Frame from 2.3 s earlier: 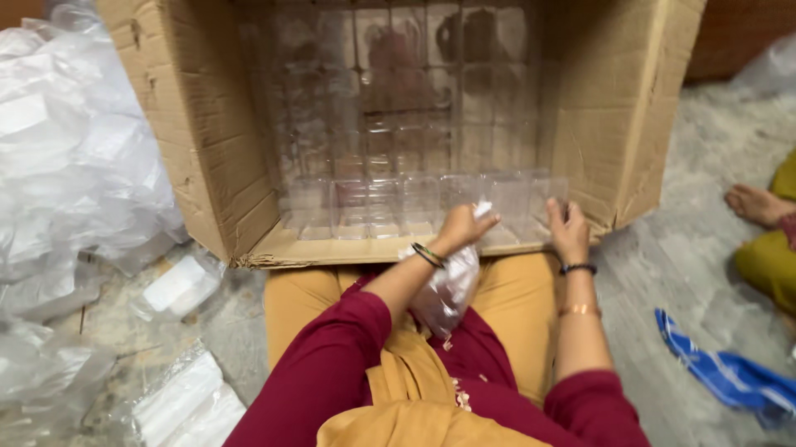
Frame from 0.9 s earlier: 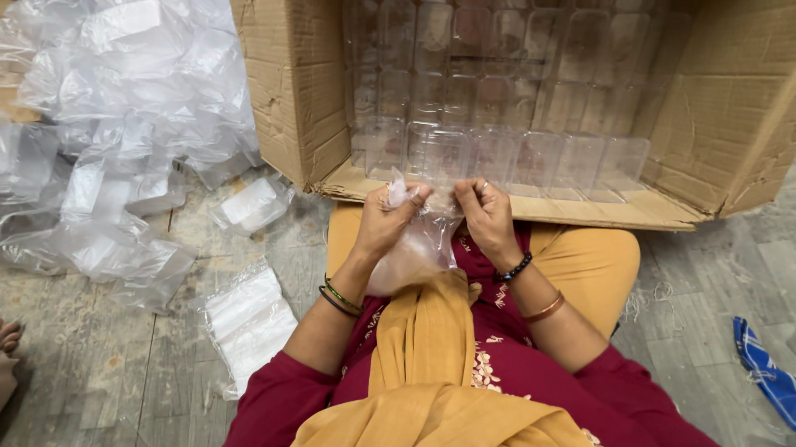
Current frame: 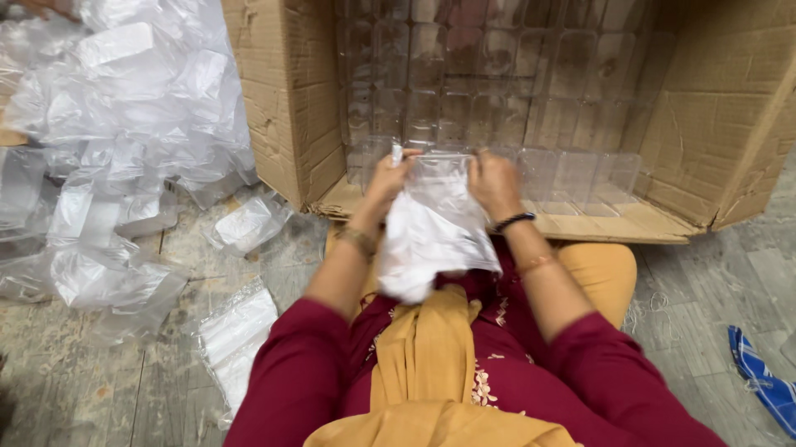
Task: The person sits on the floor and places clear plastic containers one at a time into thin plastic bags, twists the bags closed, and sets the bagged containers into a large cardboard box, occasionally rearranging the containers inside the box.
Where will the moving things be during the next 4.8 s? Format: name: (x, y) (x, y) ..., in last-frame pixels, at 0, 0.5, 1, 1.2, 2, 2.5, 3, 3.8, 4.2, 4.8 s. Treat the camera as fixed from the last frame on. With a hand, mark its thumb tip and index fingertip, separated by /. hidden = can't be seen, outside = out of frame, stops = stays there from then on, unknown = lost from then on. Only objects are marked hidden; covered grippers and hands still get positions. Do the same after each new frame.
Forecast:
thin clear plastic bag: (442, 217) (372, 279) (363, 305) (274, 246) (211, 205) stops
clear plastic container: (439, 178) (366, 248) (353, 293) (275, 241) (208, 201) stops
thin clear plastic bag: hidden hidden hidden hidden (332, 277) (384, 252) (403, 255) (414, 271) (409, 281) (439, 256)
bunch of thin plastic bags: (405, 267) (348, 315) (323, 370) (300, 307) (329, 296) (377, 274) (385, 295) (395, 300) (388, 311) (397, 281)
left hand: (419, 157)/(422, 157) (337, 224)/(345, 226) (328, 275)/(344, 278) (234, 241)/(252, 237) (286, 219)/(300, 211) (336, 192)/(360, 169) (392, 199)/(392, 188) (417, 218)/(411, 232) (415, 225)/(412, 245) (437, 199)/(442, 197)
right hand: (468, 165)/(470, 162) (394, 224)/(385, 234) (337, 243)/(343, 241) (338, 246)/(334, 230) (330, 245)/(325, 226) (386, 229)/(393, 204) (411, 202)/(410, 198) (434, 216)/(430, 222) (427, 235)/(424, 234) (503, 213)/(500, 205)

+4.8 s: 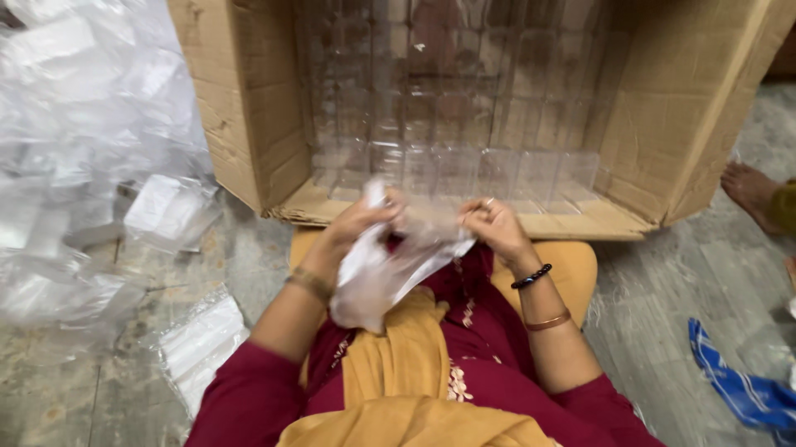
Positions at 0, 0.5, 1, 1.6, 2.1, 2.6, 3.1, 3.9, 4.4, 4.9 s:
thin clear plastic bag: (404, 258) (418, 233) (318, 305) (214, 257) hidden hidden hidden hidden (205, 234) (205, 234)
clear plastic container: (404, 178) (427, 195) (324, 281) (217, 252) hidden hidden hidden hidden (205, 233) (205, 233)
bunch of thin plastic bags: (361, 286) (398, 275) (295, 354) (254, 334) (230, 239) (334, 86) (323, 62) (305, 63) (284, 232) (307, 251)
row of clear plastic containers: outside outside outside outside outside outside outside (464, 6) (485, 175) (485, 189)
left hand: (399, 202)/(405, 199) (399, 168)/(403, 177) (305, 261)/(332, 261) (183, 268)/(208, 269) (238, 178)/(249, 179) outside/(316, 1) outside outside (312, 169)/(261, 155) (330, 195)/(282, 182)
right hand: (466, 214)/(464, 206) (453, 181)/(428, 174) (340, 240)/(329, 242) (319, 269)/(323, 265) (494, 142)/(495, 142) outside outside/(605, 1) (632, 10)/(648, 8) (620, 192)/(653, 180) (597, 203)/(639, 178)

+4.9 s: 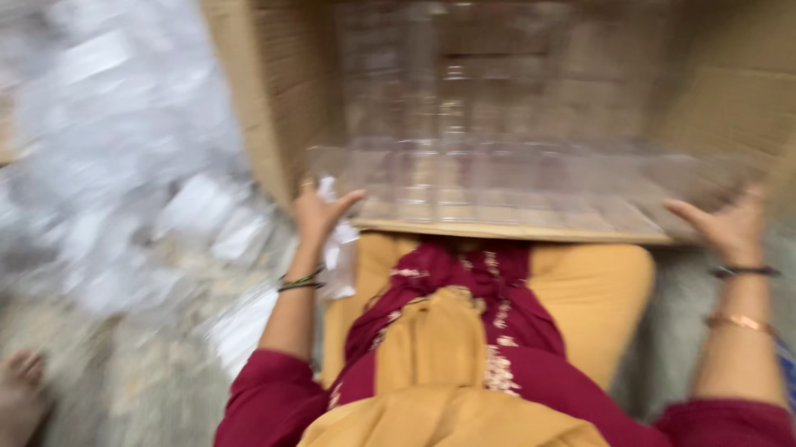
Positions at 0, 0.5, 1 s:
row of clear plastic containers: (529, 186) (492, 185) (479, 184)
right hand: (667, 202)/(725, 171) (668, 207)/(779, 206) (542, 223)/(624, 190)

